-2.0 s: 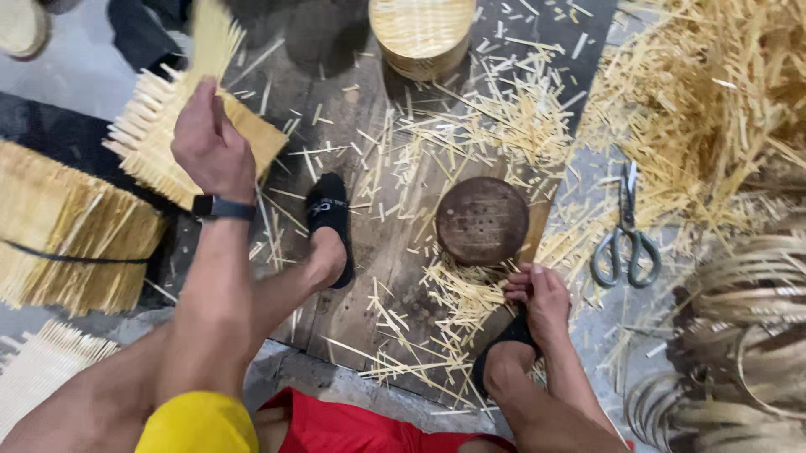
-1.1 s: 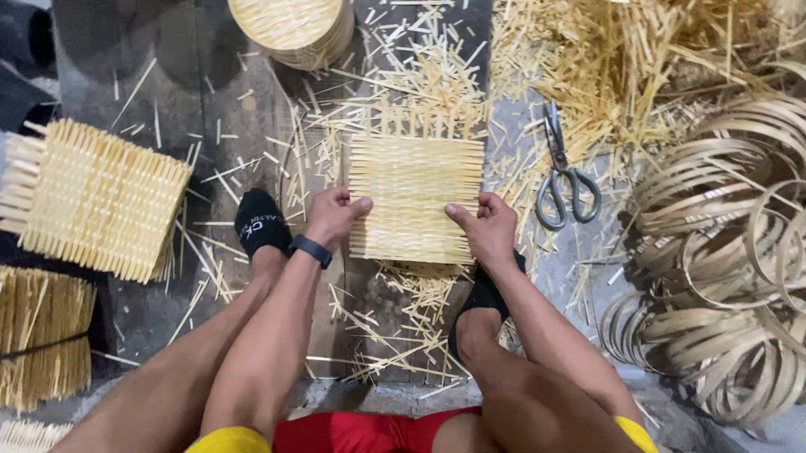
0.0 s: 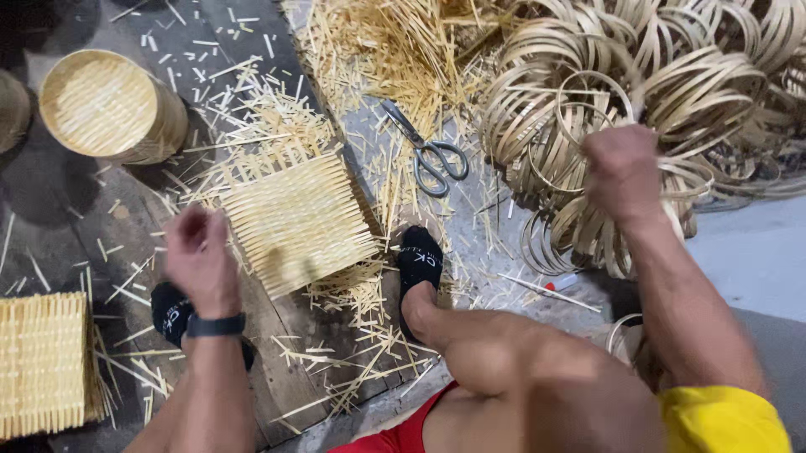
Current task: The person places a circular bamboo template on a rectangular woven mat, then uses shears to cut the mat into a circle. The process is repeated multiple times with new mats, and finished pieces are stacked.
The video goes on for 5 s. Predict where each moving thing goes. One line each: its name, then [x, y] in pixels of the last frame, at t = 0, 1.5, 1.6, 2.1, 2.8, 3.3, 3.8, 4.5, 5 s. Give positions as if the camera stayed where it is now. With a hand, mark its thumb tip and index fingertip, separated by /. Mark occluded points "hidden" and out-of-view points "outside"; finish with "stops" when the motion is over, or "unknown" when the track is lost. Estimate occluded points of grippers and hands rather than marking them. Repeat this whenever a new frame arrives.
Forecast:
woven bamboo mat: [300, 220] [300, 220] [300, 220] [300, 220] [300, 220] [300, 220] [300, 220] [300, 186] [297, 213]
bamboo ring: [594, 113] [269, 184] [287, 207] [302, 226] [306, 213] [308, 214] [311, 213] [310, 209] [310, 216]
left hand: [222, 216]/[200, 206] [178, 192]/[207, 196] [196, 190]/[221, 201] [238, 196]/[246, 216] [266, 224]/[256, 219] [267, 225]/[256, 221] [269, 223]/[262, 220] [281, 176]/[284, 175] [284, 173]/[287, 182]
right hand: [599, 144]/[586, 157] [331, 134]/[318, 175] [334, 142]/[336, 181] [334, 168]/[333, 191] [341, 190]/[345, 181] [341, 190]/[348, 184] [344, 190]/[350, 188] [309, 255]/[288, 220] [291, 171]/[307, 177]

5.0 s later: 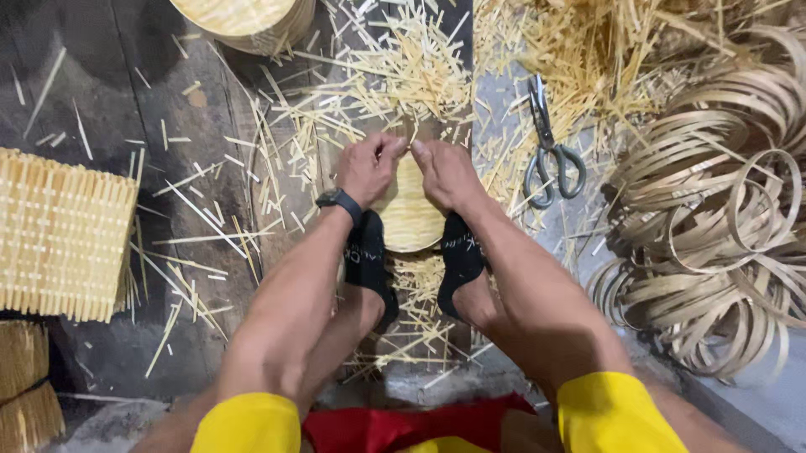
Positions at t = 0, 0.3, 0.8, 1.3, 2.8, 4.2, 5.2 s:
woven bamboo mat: [409, 201] [410, 202] [414, 211] [421, 236] [446, 157] [446, 163] [447, 168]
bamboo ring: [409, 199] [407, 199] [406, 192] [406, 203] [426, 187] [434, 198] [429, 203]
metal shears: [548, 147] [548, 147] [548, 147] [548, 147] [507, 193] [489, 175] [493, 184]
left hand: [400, 141]/[395, 147] [400, 141]/[390, 151] [374, 133]/[371, 151] [411, 172]/[394, 162] [436, 217]/[417, 159] [448, 220]/[423, 168] [437, 220]/[420, 168]
right hand: [413, 144]/[420, 152] [416, 133]/[426, 163] [707, 211]/[718, 226] [624, 321]/[615, 330] [505, 213]/[535, 190] [502, 197]/[530, 179] [509, 190]/[523, 175]

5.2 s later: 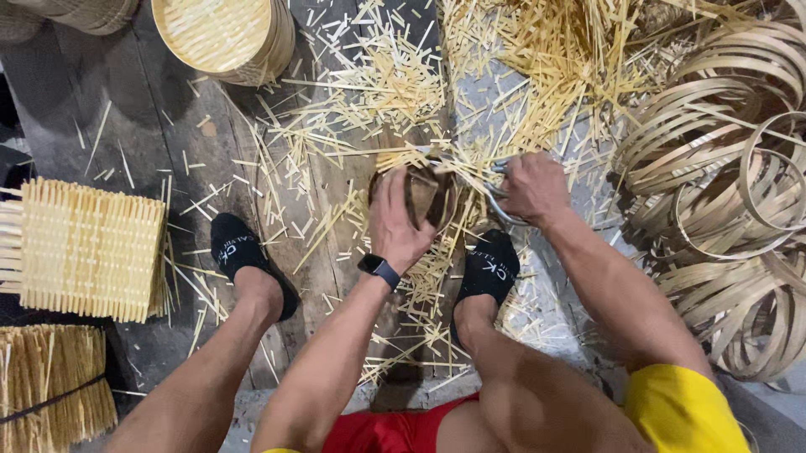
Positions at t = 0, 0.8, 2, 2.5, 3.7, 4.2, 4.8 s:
woven bamboo mat: [405, 160] [438, 158] hidden hidden hidden hidden hidden
bamboo ring: [413, 201] [417, 200] [411, 198] [408, 199] [413, 205] [414, 216] [419, 217]
round dark wooden mold: [419, 199] [424, 202] [416, 197] [416, 200] [417, 205] [419, 219] [419, 219]
metal shears: [485, 180] [478, 180] [478, 166] [475, 163] [578, 128] [549, 156] [549, 156]
left hand: [425, 218]/[399, 167] [403, 231]/[428, 176] [428, 223]/[416, 167] [413, 236]/[433, 183] [442, 234]/[424, 178] [412, 181]/[406, 174] [404, 167]/[401, 158]
right hand: [505, 185]/[519, 168] [505, 188]/[515, 175] [510, 189]/[529, 181] [509, 187]/[516, 173] [549, 147]/[573, 169] [455, 209]/[456, 201] [454, 210]/[463, 214]

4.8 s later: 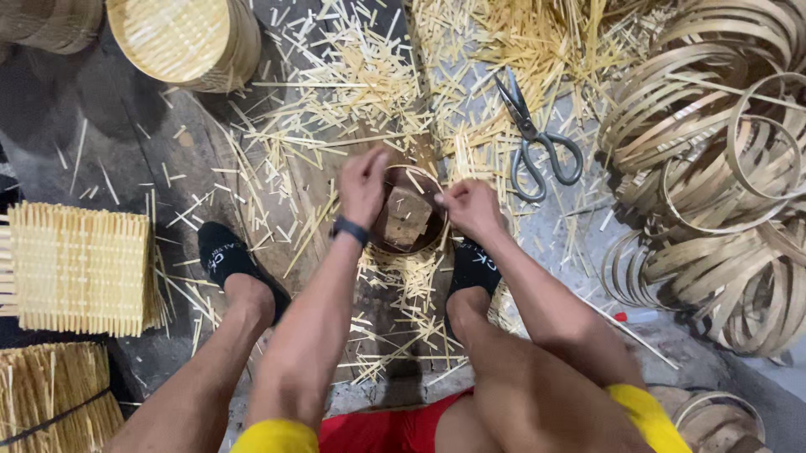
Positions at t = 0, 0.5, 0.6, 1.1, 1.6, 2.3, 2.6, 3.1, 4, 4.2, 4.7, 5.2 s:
woven bamboo mat: hidden hidden hidden hidden [394, 212] [392, 191] [388, 183] [349, 192] [239, 48] outside outside [155, 20]
bamboo ring: [404, 209] [401, 211] [402, 210] [399, 205] [394, 213] [392, 191] [388, 183] [349, 192] [239, 48] outside outside [155, 20]
round dark wooden mold: [405, 213] [405, 213] [405, 213] [399, 204] [402, 235] [410, 211] [414, 207] [430, 217] [452, 211] [453, 211] [455, 210] [400, 203]
left hand: [384, 159]/[381, 150] [365, 198]/[356, 199] [362, 196]/[358, 201] [386, 232]/[389, 226] [383, 226]/[383, 196] [382, 205]/[378, 177] [390, 196]/[382, 173] [306, 158]/[313, 192] [262, 120]/[277, 96] [191, 61]/[202, 39] [210, 68]/[214, 44] [378, 172]/[379, 167]
right hand: [440, 199]/[449, 202] [441, 205]/[446, 209] [443, 202]/[446, 203] [436, 220]/[440, 219] [424, 212]/[410, 186] [405, 225]/[437, 176] [398, 218]/[403, 201] [454, 228]/[436, 221] [476, 220]/[459, 213] [481, 220]/[464, 211] [485, 220]/[467, 212] [442, 175]/[415, 176]

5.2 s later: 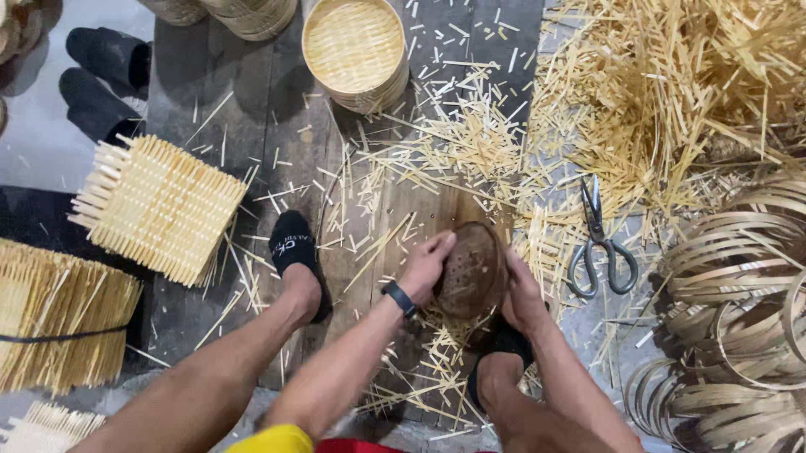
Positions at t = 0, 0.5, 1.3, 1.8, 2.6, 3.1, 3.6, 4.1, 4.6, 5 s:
round dark wooden mold: [471, 269] [443, 240] [443, 240] hidden hidden hidden hidden hidden hidden hidden
woven bamboo mat: [164, 209] [164, 209] [237, 189] [451, 243] [451, 245] [445, 248] [450, 254] stops
woven bamboo mat: hidden hidden [185, 190] [237, 202] stops
bamboo ring: hidden hidden hidden hidden hidden outside outside [545, 376] [476, 445] [493, 444]
left hand: [454, 235]/[451, 229] [253, 207]/[227, 179] [240, 197]/[235, 184] [437, 299]/[457, 287] [417, 253]/[408, 206] [423, 300]/[452, 265] [465, 289]/[466, 244] [497, 265]/[510, 253] [469, 258]/[474, 329] [428, 244]/[443, 322]
right hand: [512, 258]/[484, 250] [487, 273]/[481, 268] [501, 265]/[489, 267] [497, 257]/[500, 253] [492, 259]/[500, 258] [533, 278]/[546, 268] outside [648, 387]/[672, 335] [469, 373]/[472, 365] [445, 351]/[453, 331]

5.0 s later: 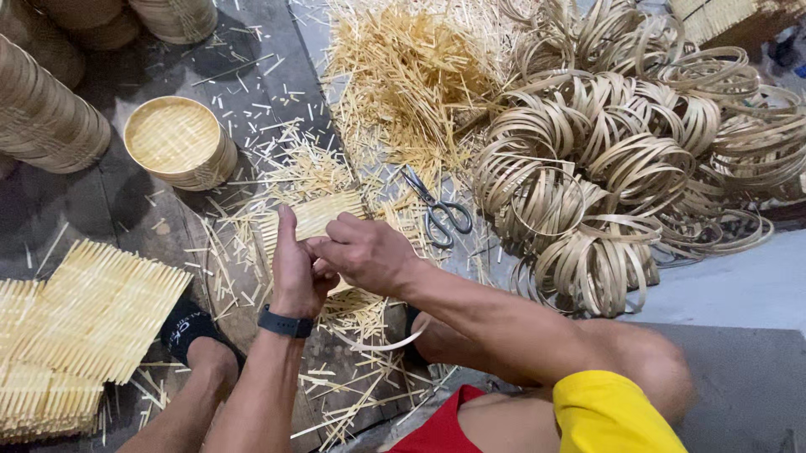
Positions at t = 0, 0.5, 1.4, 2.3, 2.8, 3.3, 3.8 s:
woven bamboo mat: [317, 233] [317, 233] [317, 233] [317, 233] [317, 233] [317, 233] [327, 218]
bamboo ring: [371, 296] [335, 234] [324, 236] [322, 247] [324, 244] stops
left hand: [276, 208]/[313, 255] [268, 196]/[276, 216] [280, 236]/[280, 237] [285, 256]/[277, 253] [286, 253]/[282, 252] [290, 243]/[280, 238] [310, 213]/[310, 211]
right hand: [319, 266]/[316, 248] [377, 174]/[363, 201] [362, 222]/[365, 219] [358, 231]/[363, 226] [359, 228]/[362, 225] [337, 252]/[345, 216] [328, 281]/[310, 243]

